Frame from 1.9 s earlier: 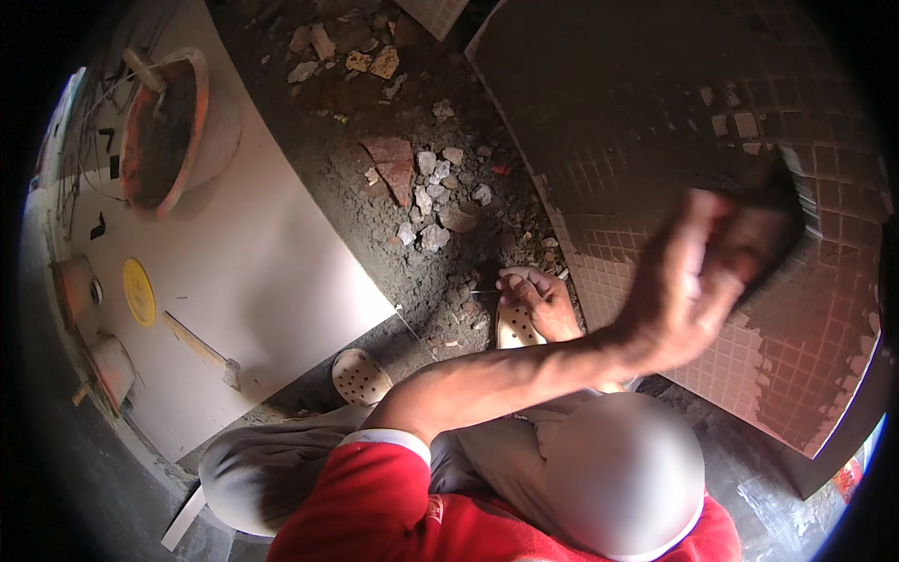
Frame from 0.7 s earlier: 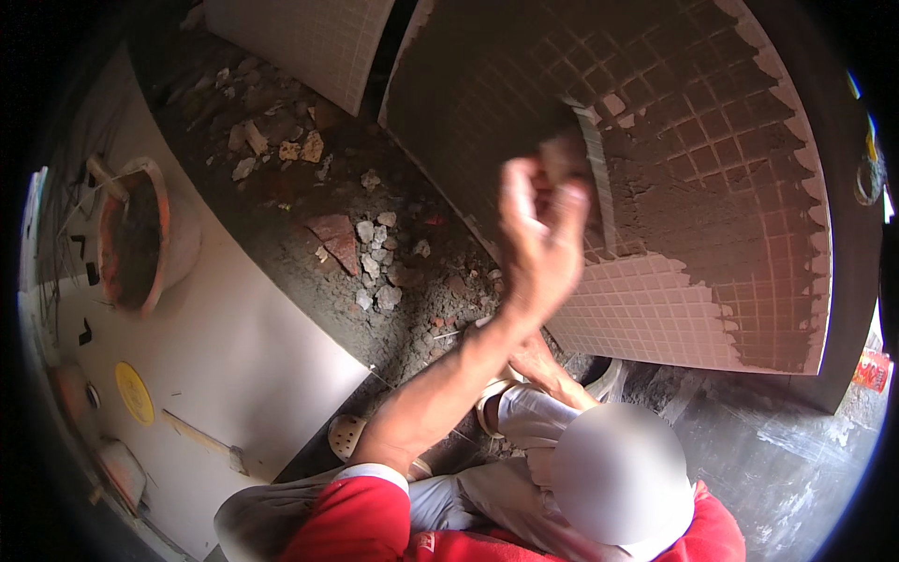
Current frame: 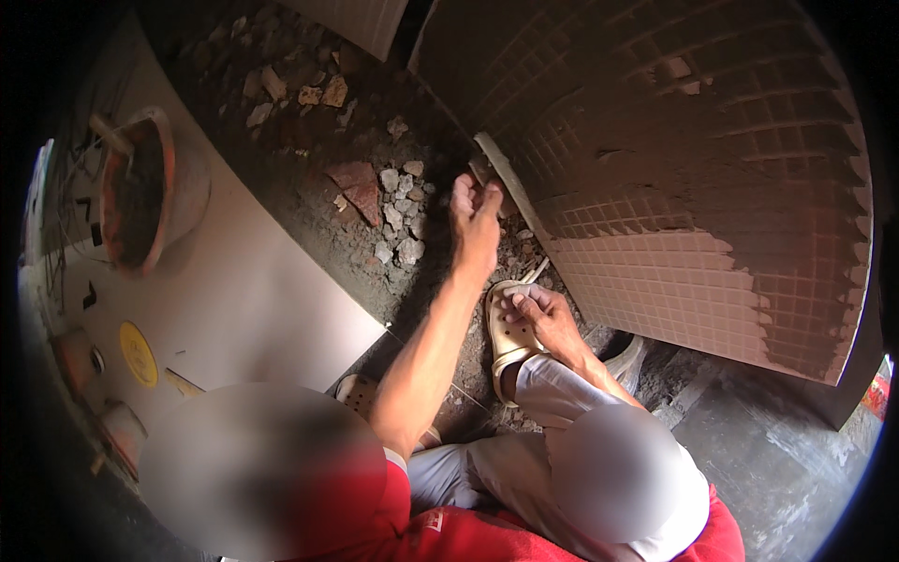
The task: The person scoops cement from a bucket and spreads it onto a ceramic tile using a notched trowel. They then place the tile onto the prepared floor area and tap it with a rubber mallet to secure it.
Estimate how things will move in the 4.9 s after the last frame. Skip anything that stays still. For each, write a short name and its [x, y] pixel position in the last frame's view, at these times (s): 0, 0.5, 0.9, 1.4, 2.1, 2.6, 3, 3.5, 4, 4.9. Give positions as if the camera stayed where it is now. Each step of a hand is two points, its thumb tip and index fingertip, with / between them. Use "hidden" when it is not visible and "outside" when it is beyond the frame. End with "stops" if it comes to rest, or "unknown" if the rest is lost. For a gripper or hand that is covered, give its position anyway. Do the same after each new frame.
cement-covered flat trowel: [496, 177] [725, 177] [518, 237] [535, 249] [654, 248] [560, 268] [557, 264] [773, 292] [568, 298] [712, 316]
left hand: [501, 179]/[491, 177] [695, 203]/[668, 164] [516, 247]/[504, 220] [530, 258]/[516, 239] [661, 261]/[631, 231] [551, 272]/[543, 264] [551, 256]/[528, 233] [743, 306]/[731, 264] [558, 302]/[555, 290] [689, 329]/[671, 319]
right hand: [516, 297]/[504, 298] [531, 284]/[519, 277] [544, 288]/[543, 269] [543, 282]/[539, 276] [661, 303]/[654, 293] [574, 295]/[570, 293] [566, 279]/[559, 282] [739, 344]/[731, 328] [572, 322]/[568, 315] [698, 349]/[685, 339]

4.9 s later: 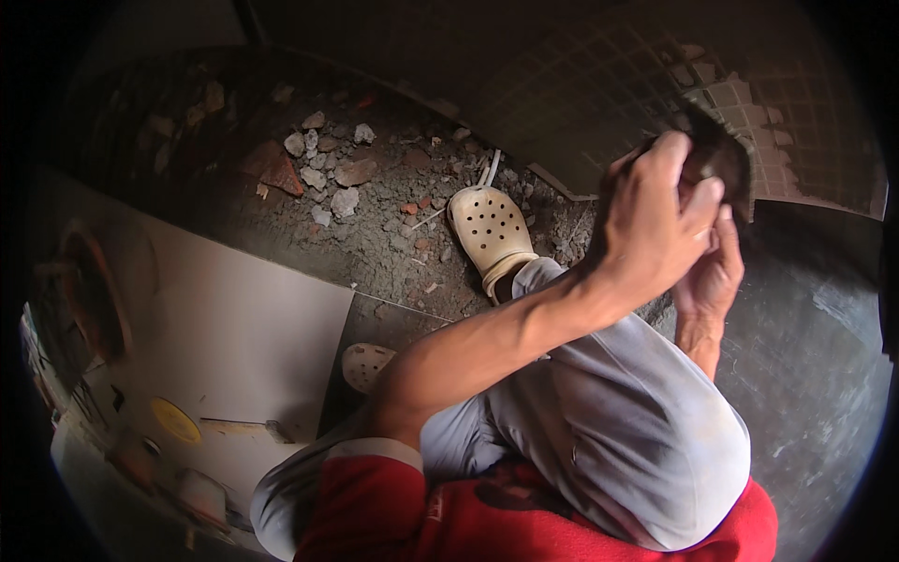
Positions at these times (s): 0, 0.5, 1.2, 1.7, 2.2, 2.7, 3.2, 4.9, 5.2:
cement-covered flat trowel: [714, 162] [543, 177] [535, 189] [669, 140] [725, 138] [713, 116] [538, 43] [752, 147] [635, 69]
left hand: [689, 183]/[663, 176] [531, 175]/[512, 165] [524, 195]/[515, 189] [680, 147]/[660, 139] [713, 146]/[692, 148] [727, 205]/[694, 185] [279, 81]/[286, 91] [346, 127]/[347, 130] [362, 117]/[361, 124]
right hand: [709, 207]/[689, 197] [561, 194]/[553, 197] [557, 209]/[549, 211] [701, 187]/[686, 185] [736, 210]/[759, 209] [713, 171]/[750, 158] [581, 91]/[557, 36] [706, 154]/[726, 163] [635, 128]/[661, 118]

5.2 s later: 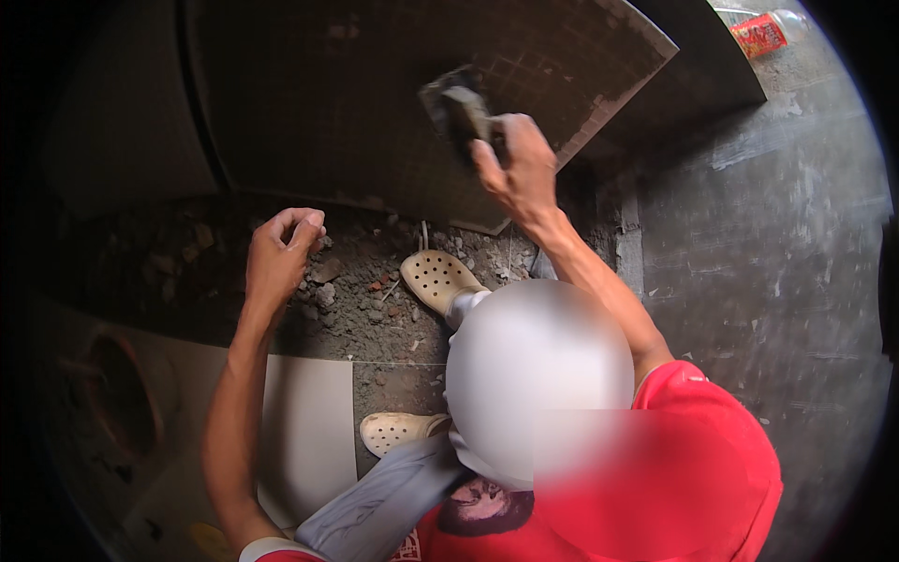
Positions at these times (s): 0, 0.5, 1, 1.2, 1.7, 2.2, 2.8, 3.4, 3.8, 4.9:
cement-covered flat trowel: [462, 112] [470, 167] [443, 160] [551, 148] [353, 63] [378, 95] [271, 92] [323, 111] [248, 98] [356, 178]
left hand: [319, 212]/[319, 221] [317, 216]/[318, 225] [308, 223]/[310, 231] [298, 228]/[301, 237] [293, 225]/[298, 233] [281, 225]/[285, 233] [273, 217]/[278, 227] [259, 219]/[265, 225] [253, 223]/[259, 234] [228, 238]/[236, 245]
right hand: [481, 147]/[494, 131] [484, 189]/[493, 176] [454, 185]/[470, 174] [536, 166]/[552, 168] [397, 78]/[381, 56] [430, 106]/[418, 88] [287, 57]/[267, 67] [295, 78]/[280, 82] [246, 101]/[238, 95] [361, 178]/[350, 180]

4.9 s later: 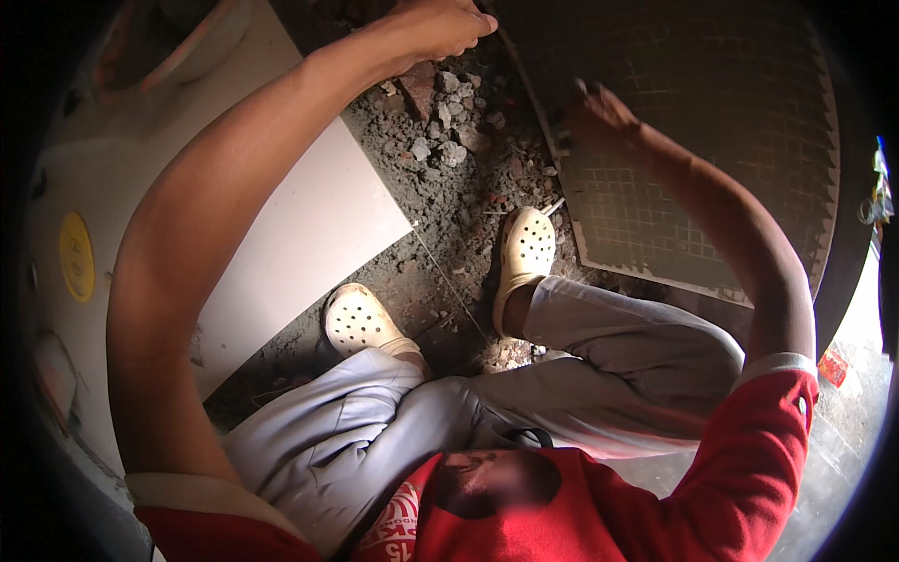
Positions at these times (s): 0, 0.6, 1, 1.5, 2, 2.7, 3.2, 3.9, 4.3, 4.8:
cement-covered flat trowel: [565, 115] [736, 68] [668, 117] [678, 185] [771, 247] [762, 318] [765, 329] [742, 314] [755, 332] [728, 227]
left hand: [497, 22]/[478, 32] [511, 38]/[493, 48] [507, 30]/[490, 38] [510, 31]/[495, 40] [510, 41]/[497, 49] [503, 42]/[490, 48] [495, 43]/[479, 48] stops
right hand: [568, 121]/[559, 110] [749, 100]/[756, 78] [689, 139]/[692, 124] [683, 219]/[688, 200] [757, 263]/[768, 263] [756, 333]/[760, 317] [749, 341]/[764, 339] [727, 327]/[741, 324] [739, 341]/[747, 344] [708, 251]/[721, 251]

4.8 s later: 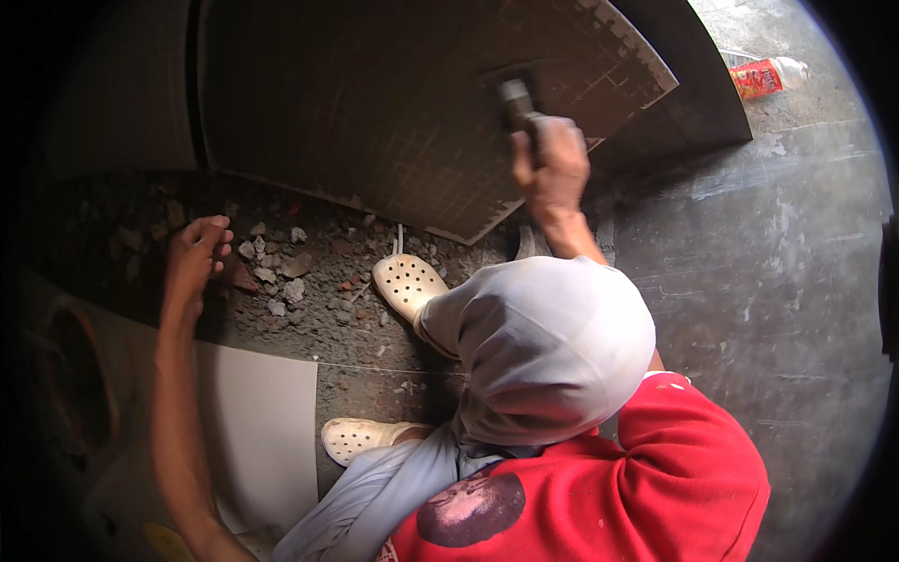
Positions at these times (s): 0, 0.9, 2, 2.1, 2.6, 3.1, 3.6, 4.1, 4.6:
cement-covered flat trowel: [517, 101] [179, 216] [80, 361] [74, 364] hidden hidden hidden hidden hidden
large ceramic tile with cement-coated back: [414, 84] [414, 84] [414, 84] [414, 84] [414, 84] [414, 84] [376, 126] [360, 108] [344, 168]
left hand: [222, 217]/[226, 224] [180, 294]/[191, 289] [255, 513]/[246, 501] [249, 501]/[240, 491] [219, 403]/[218, 393] [170, 16]/[168, 1] [136, 32]/[132, 30] outside/[158, 5] unknown
right hand: [524, 138]/[532, 126] [191, 239]/[172, 220] [93, 343]/[93, 338] [94, 351]/[93, 345] [330, 115]/[279, 101] [653, 139]/[642, 141] [645, 114]/[631, 129] [655, 141]/[639, 149] [670, 224]/[647, 236]

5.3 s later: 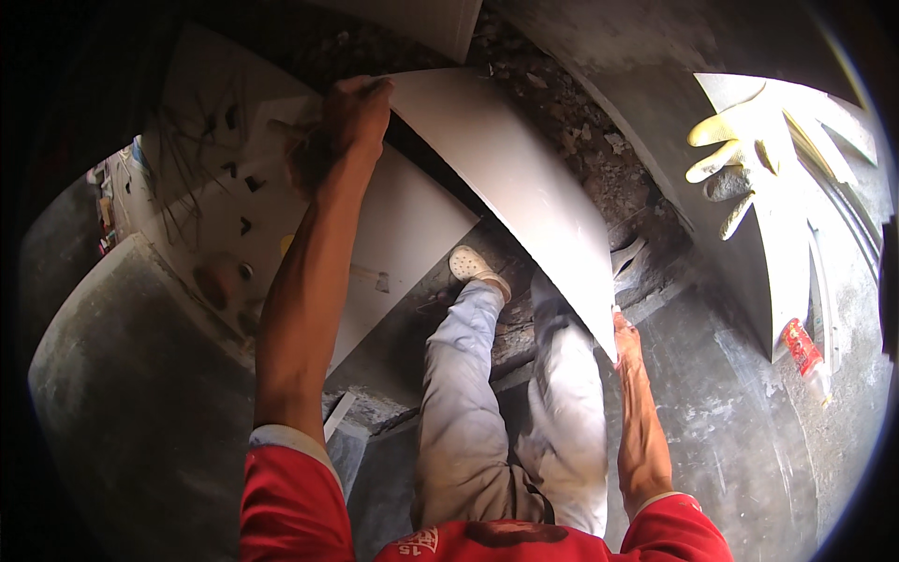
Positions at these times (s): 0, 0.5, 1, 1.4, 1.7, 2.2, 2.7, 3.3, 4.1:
large ceramic tile with cement-coated back: [520, 190] [535, 225] [560, 242] [547, 276] [526, 309] [489, 323] [483, 325] [503, 267] [476, 237]
left hand: [388, 79]/[383, 85] [379, 109]/[355, 108] [418, 136]/[407, 138] [374, 199]/[368, 197] [344, 277]/[339, 277] [320, 325]/[319, 323] [321, 321]/[320, 318] [328, 232]/[333, 234] [298, 167]/[303, 170]
right hand: [617, 307]/[602, 312] [660, 376]/[648, 389] [685, 400]/[668, 411] [702, 395]/[685, 411] [714, 402]/[698, 423] [701, 397]/[696, 399] [700, 390]/[694, 393] [697, 377]/[680, 401] [683, 363]/[668, 390]

